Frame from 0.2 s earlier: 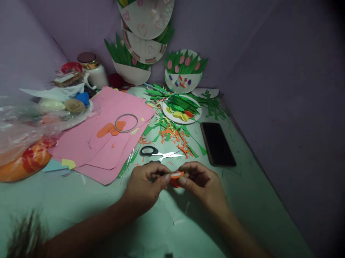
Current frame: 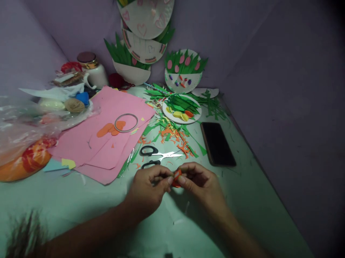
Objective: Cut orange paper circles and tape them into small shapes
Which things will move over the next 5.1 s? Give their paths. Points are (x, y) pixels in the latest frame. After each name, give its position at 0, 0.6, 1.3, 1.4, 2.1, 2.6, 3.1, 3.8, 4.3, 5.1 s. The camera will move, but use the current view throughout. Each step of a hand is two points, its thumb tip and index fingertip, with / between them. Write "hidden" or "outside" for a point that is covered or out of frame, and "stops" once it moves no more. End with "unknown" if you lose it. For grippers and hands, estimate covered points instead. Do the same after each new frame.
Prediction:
folded orange paper piece with tape: (177, 174) (176, 175) (173, 178) (170, 182) (175, 185) (173, 178) (177, 180) (180, 179) (177, 176) (165, 176)
left hand: (172, 178)/(175, 180) (174, 175)/(173, 176) (169, 174)/(172, 176) (167, 177)/(171, 180) (171, 182)/(177, 180) (165, 173)/(171, 176) (171, 182)/(181, 181) (174, 177)/(178, 182) (171, 177)/(179, 182) (163, 179)/(163, 182)
right hand: (177, 177)/(179, 171) (176, 179)/(173, 173) (175, 185)/(174, 166) (175, 186)/(174, 170) (182, 187)/(179, 190) (182, 182)/(181, 175) (179, 179)/(181, 180) (183, 183)/(182, 181) (180, 176)/(178, 178) (170, 175)/(168, 176)

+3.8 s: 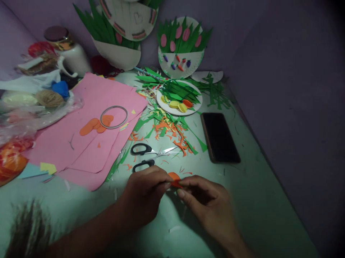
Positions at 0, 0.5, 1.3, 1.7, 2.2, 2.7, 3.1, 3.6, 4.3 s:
folded orange paper piece with tape: (176, 184) (172, 183) (158, 183) (156, 178) (155, 180) (156, 179) (158, 180) (160, 183) (177, 184)
left hand: (168, 182)/(173, 187) (165, 184)/(174, 190) (154, 187)/(155, 189) (151, 180)/(155, 185) (148, 183)/(154, 190) (149, 182)/(156, 189) (150, 183)/(157, 190) (155, 187)/(153, 189) (168, 186)/(171, 181)
right hand: (179, 189)/(178, 186) (175, 185)/(173, 184) (163, 182)/(160, 182) (163, 185)/(153, 181) (159, 186)/(153, 184) (160, 183)/(154, 185) (162, 179)/(157, 183) (209, 238)/(202, 244) (187, 189)/(182, 189)

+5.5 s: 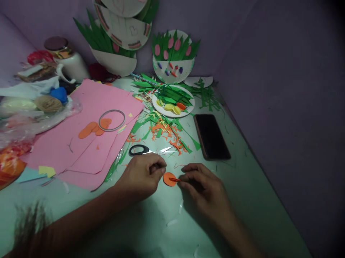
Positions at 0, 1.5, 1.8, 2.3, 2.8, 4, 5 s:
folded orange paper piece with tape: (175, 180) (166, 166) (165, 166) (165, 165) (165, 162) (166, 164) (163, 167)
orange paper circle: (169, 179) (164, 171) (164, 171) (165, 170) (165, 166) (165, 168) (164, 170)
left hand: (164, 170)/(165, 170) (163, 168)/(161, 170) (161, 167)/(158, 169) (159, 168)/(158, 170) (161, 164)/(158, 166) (160, 165)/(158, 170) (160, 168)/(157, 172)
right hand: (184, 182)/(181, 181) (167, 168)/(168, 155) (168, 169)/(169, 153) (171, 168)/(170, 152) (165, 172)/(172, 161) (167, 171)/(168, 163) (164, 165)/(165, 165)

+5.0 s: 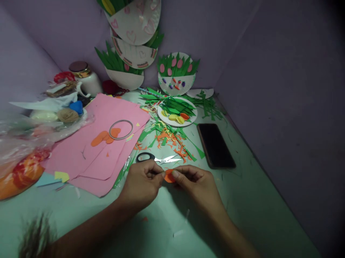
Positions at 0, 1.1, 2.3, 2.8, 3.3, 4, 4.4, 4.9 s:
orange paper circle: (170, 177) (170, 173) (173, 178) (168, 177) (171, 173) (170, 172) (174, 173) (182, 166)
left hand: (166, 175)/(164, 179) (169, 170)/(165, 174) (172, 175)/(169, 179) (165, 173)/(163, 179) (169, 182)/(171, 174) (168, 182)/(172, 176) (167, 180)/(171, 178) (139, 175)/(153, 168)
right hand: (171, 172)/(172, 172) (170, 176)/(171, 171) (173, 173)/(174, 177) (176, 171)/(171, 170) (170, 181)/(172, 171) (171, 179)/(171, 172) (175, 173)/(177, 172) (182, 165)/(184, 163)

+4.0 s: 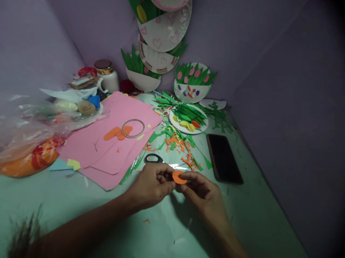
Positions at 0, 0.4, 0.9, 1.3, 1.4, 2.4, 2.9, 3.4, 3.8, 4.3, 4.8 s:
black-handled scissors: (166, 165) (166, 165) (166, 163) (161, 148) (159, 147) (160, 157) stops
orange paper circle: (180, 177) (183, 178) (191, 173) (194, 172) (191, 172) (182, 183) (178, 185) (179, 183) (176, 185) (179, 181) (180, 181)
left hand: (177, 186)/(180, 181) (176, 185)/(179, 183) (147, 175)/(160, 170) (155, 162)/(157, 148) (154, 161)/(156, 149) (165, 180)/(174, 183) (173, 173)/(164, 182) (173, 178)/(180, 180) (172, 178)/(175, 185) (177, 177)/(175, 179) (178, 182)/(177, 183)
right hand: (179, 184)/(180, 177) (184, 179)/(186, 178) (193, 172)/(193, 171) (194, 171)/(194, 168) (192, 171)/(191, 168) (181, 185)/(186, 174) (181, 184)/(185, 173) (178, 188)/(185, 173) (177, 187)/(183, 173) (179, 183)/(185, 172) (182, 180)/(185, 173)

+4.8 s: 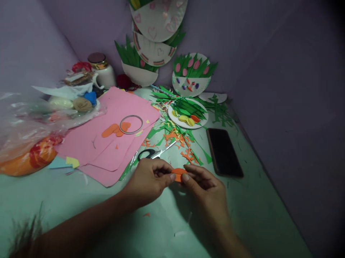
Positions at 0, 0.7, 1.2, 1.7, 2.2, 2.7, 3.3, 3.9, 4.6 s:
black-handled scissors: (158, 153) (159, 152) (154, 149) (172, 164) (177, 174) (175, 174) (170, 170) (158, 157) (159, 153)
orange paper circle: (178, 176) (185, 174) (189, 171) (193, 169) (192, 172) (191, 172) (190, 173) (184, 172) (177, 173)
left hand: (177, 177)/(176, 178) (152, 167)/(157, 159) (146, 160)/(153, 152) (174, 184)/(174, 176) (166, 192)/(175, 182) (160, 191)/(167, 189) (157, 183)/(161, 188) (153, 172)/(157, 160) (176, 171)/(172, 177)
right hand: (181, 175)/(184, 168) (186, 172)/(187, 171) (189, 169)/(190, 168) (195, 168)/(195, 167) (193, 169)/(191, 172) (191, 171)/(190, 174) (191, 170)/(189, 171) (184, 171)/(184, 170) (174, 179)/(177, 169)

